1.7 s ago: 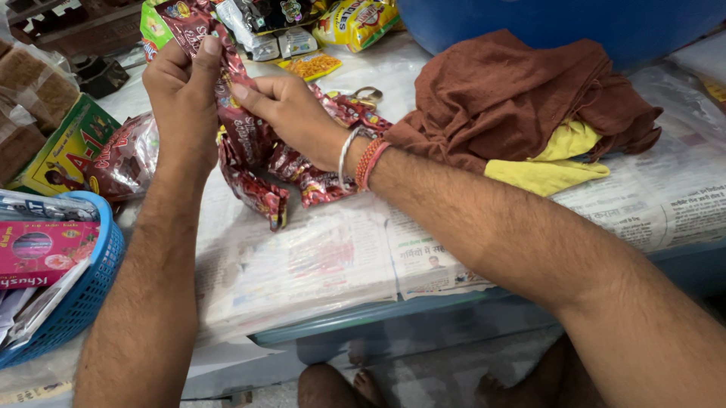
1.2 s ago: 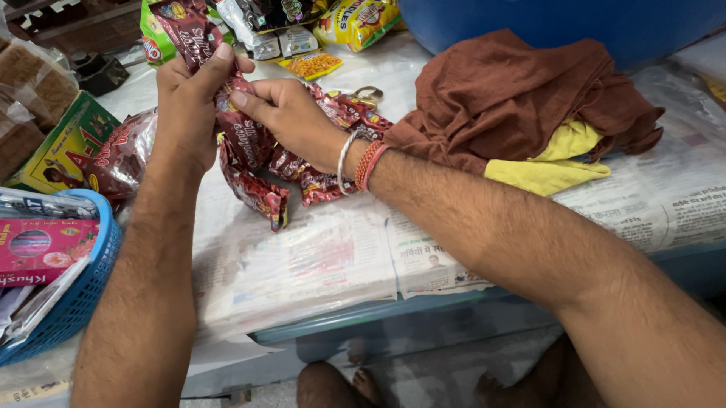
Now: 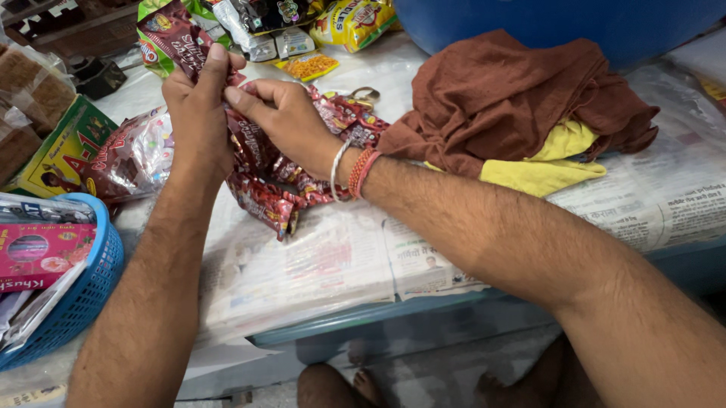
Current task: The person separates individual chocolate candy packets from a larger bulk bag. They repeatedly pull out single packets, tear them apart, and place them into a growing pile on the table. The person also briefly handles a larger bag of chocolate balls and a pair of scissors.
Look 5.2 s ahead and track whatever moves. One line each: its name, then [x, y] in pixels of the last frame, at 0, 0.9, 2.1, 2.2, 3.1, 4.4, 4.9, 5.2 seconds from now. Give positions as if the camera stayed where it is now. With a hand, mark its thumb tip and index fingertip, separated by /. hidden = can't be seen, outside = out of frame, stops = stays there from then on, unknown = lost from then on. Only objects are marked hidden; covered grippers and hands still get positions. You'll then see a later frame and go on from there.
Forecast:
strip of maroon candy packets: [250, 150] [255, 161] [263, 155] [263, 152] [239, 146] [248, 181] stops
maroon candy packet: [181, 39] [168, 52] hidden hidden hidden hidden hidden hidden
maroon candy packet: hidden hidden hidden hidden [222, 63] [192, 47] stops
left hand: [216, 49]/[230, 63] [199, 48]/[221, 63] [200, 48]/[231, 86] [204, 47]/[234, 93] [197, 42]/[203, 73] [220, 52]/[229, 63] [223, 54]/[231, 71] [224, 53]/[233, 71]
right hand: [231, 94]/[229, 112] [228, 101]/[229, 110] [236, 78]/[245, 95] [244, 72]/[250, 89] [226, 92]/[236, 109] [235, 93]/[232, 116] [238, 91]/[239, 113] [238, 92]/[246, 117]

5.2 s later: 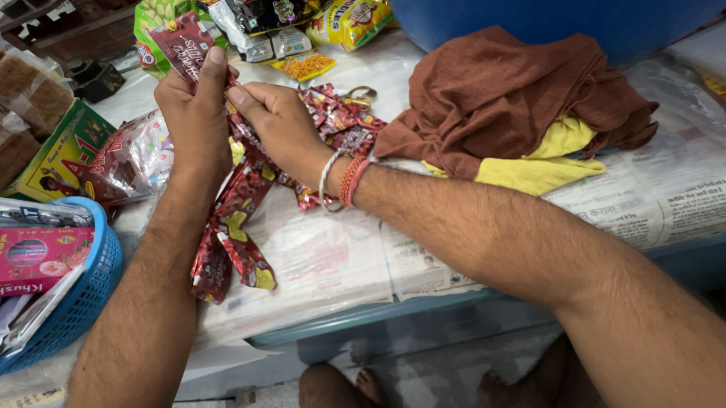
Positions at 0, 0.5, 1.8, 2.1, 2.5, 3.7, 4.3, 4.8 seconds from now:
strip of maroon candy packets: [247, 181] [249, 183] [247, 183] [247, 186] [248, 184] [245, 196] [255, 179] [266, 172]
maroon candy packet: [187, 48] [188, 49] [186, 48] [174, 55] [174, 58] [161, 56] hidden hidden
left hand: [216, 53]/[226, 71] [216, 54]/[227, 71] [210, 52]/[219, 70] [201, 49]/[204, 71] [201, 50]/[208, 69] [182, 38]/[195, 60] [202, 46]/[241, 81] [264, 110]/[254, 113]
right hand: [231, 92]/[241, 117] [234, 91]/[246, 120] [221, 102]/[231, 116] [213, 111]/[216, 120] [218, 108]/[221, 113] [211, 117]/[225, 122] [229, 77]/[232, 87] [253, 55]/[253, 76]

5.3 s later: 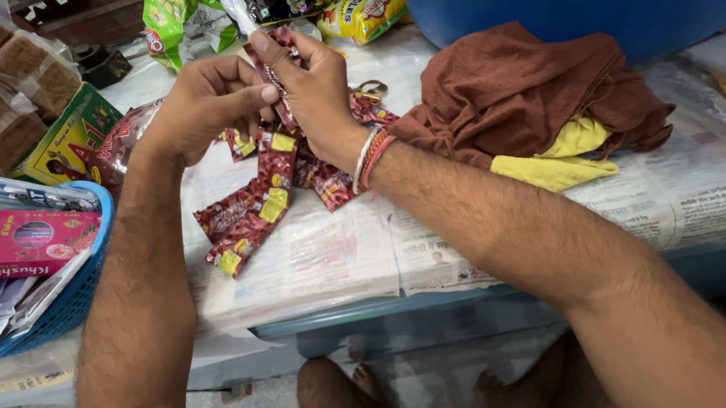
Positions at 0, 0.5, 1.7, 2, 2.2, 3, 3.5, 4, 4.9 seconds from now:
strip of maroon candy packets: [277, 153] [249, 131] [253, 139] [251, 138] [249, 140] [247, 157] [247, 151] [268, 127] [248, 138]
maroon candy packet: hidden [223, 38] [193, 30] [188, 32] [193, 29] [161, 32] [327, 78] hidden hidden
left hand: [270, 95]/[264, 95] [209, 50]/[206, 61] [220, 34]/[232, 48] [209, 30]/[223, 43] [217, 36]/[229, 50] [179, 30]/[194, 59] [216, 32]/[251, 68] [269, 83]/[261, 96] [223, 36]/[238, 57]
right hand: [263, 42]/[262, 63] [239, 61]/[236, 83] [238, 87]/[233, 109] [241, 88]/[241, 112] [239, 90]/[236, 113] [222, 116]/[236, 122] [218, 100]/[228, 79] [255, 51]/[255, 60] [227, 89]/[231, 105]

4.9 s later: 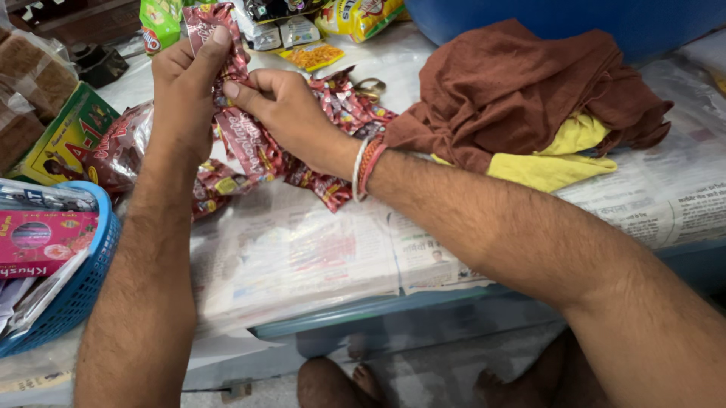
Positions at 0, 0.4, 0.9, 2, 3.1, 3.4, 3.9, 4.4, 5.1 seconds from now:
strip of maroon candy packets: [245, 138] [256, 136] [258, 137] [262, 130] [272, 133] [269, 133] [266, 130] [268, 132] [266, 137]
maroon candy packet: [211, 32] [199, 30] [195, 31] [213, 28] [211, 42] [208, 40] [204, 35] [204, 35] [212, 37]
left hand: [218, 35]/[234, 56] [213, 27]/[236, 43] [210, 28]/[230, 51] [238, 44]/[245, 68] [242, 46]/[241, 64] [239, 45]/[241, 57] [239, 44]/[241, 52] [240, 47]/[244, 55] [244, 46]/[245, 58]
right hand: [224, 88]/[228, 105] [231, 82]/[230, 103] [233, 80]/[229, 95] [239, 76]/[235, 87] [248, 70]/[257, 80] [250, 66]/[256, 78] [248, 68]/[250, 73] [241, 84]/[238, 85] [243, 82]/[248, 94]

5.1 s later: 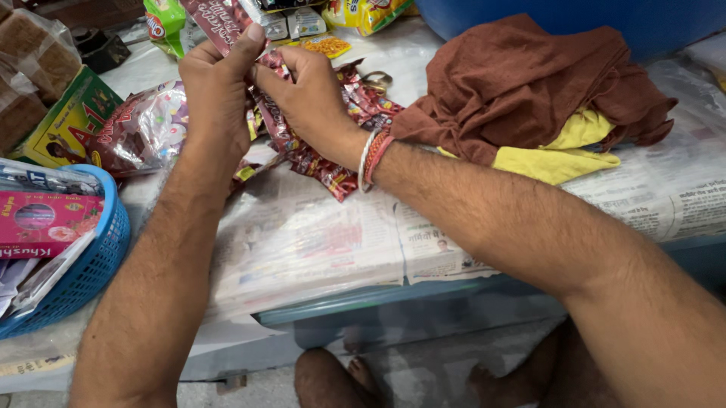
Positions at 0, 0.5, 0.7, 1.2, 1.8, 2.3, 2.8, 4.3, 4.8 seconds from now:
strip of maroon candy packets: [272, 125] [272, 129] [261, 140] [257, 128] [280, 102] [250, 119] [258, 131] stops
maroon candy packet: [222, 23] [212, 27] [177, 19] hidden hidden hidden hidden hidden hidden
maroon candy packet: hidden hidden hidden hidden hidden [224, 22] [220, 20] [190, 20] [186, 23]
left hand: [254, 33]/[254, 45] [247, 35]/[243, 49] [215, 23]/[210, 43] [237, 35]/[249, 59] [270, 42]/[267, 88] [196, 7]/[212, 58] [244, 28]/[257, 50] [219, 17]/[241, 41] [214, 19]/[238, 42]
right hand: [252, 68]/[256, 81] [247, 73]/[246, 75] [232, 89]/[246, 89] [230, 66]/[242, 59] [274, 19]/[271, 30] [230, 62]/[252, 93] [234, 73]/[255, 100] [237, 79]/[238, 84] [239, 79]/[237, 76]

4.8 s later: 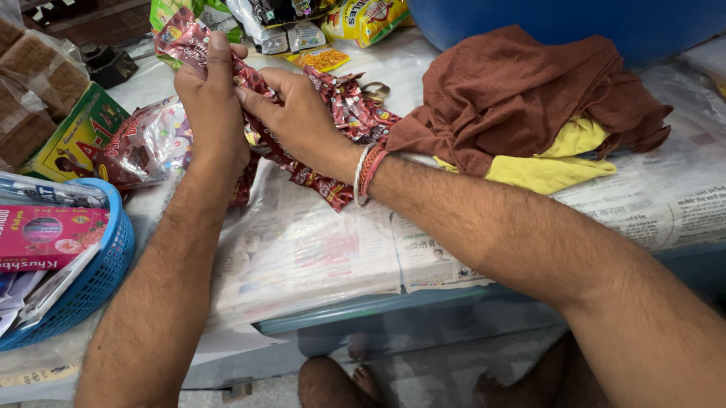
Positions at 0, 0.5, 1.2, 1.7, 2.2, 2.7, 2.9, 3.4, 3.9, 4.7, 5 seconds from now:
strip of maroon candy packets: [259, 138] [261, 139] [259, 141] [260, 143] [260, 143] [240, 160] [240, 160] [267, 112] [251, 116] [254, 145] [259, 145]
maroon candy packet: [187, 41] [184, 43] [178, 39] [178, 42] [177, 42] [190, 42] [313, 88] hidden hidden hidden hidden
left hand: [214, 36]/[238, 57] [211, 37]/[233, 56] [208, 34]/[233, 55] [204, 35]/[227, 54] [200, 35]/[221, 57] [214, 34]/[231, 50] [231, 52]/[251, 74] [217, 34]/[246, 89] [219, 31]/[224, 78] [233, 43]/[247, 63] [229, 38]/[245, 59]
right hand: [239, 93]/[237, 89] [240, 93]/[240, 89] [241, 93]/[247, 95] [239, 94]/[247, 96] [237, 96]/[249, 97] [219, 124]/[239, 122] [213, 125]/[227, 119] [256, 51]/[256, 62] [256, 60]/[257, 84] [233, 90]/[236, 102] [244, 81]/[238, 101]

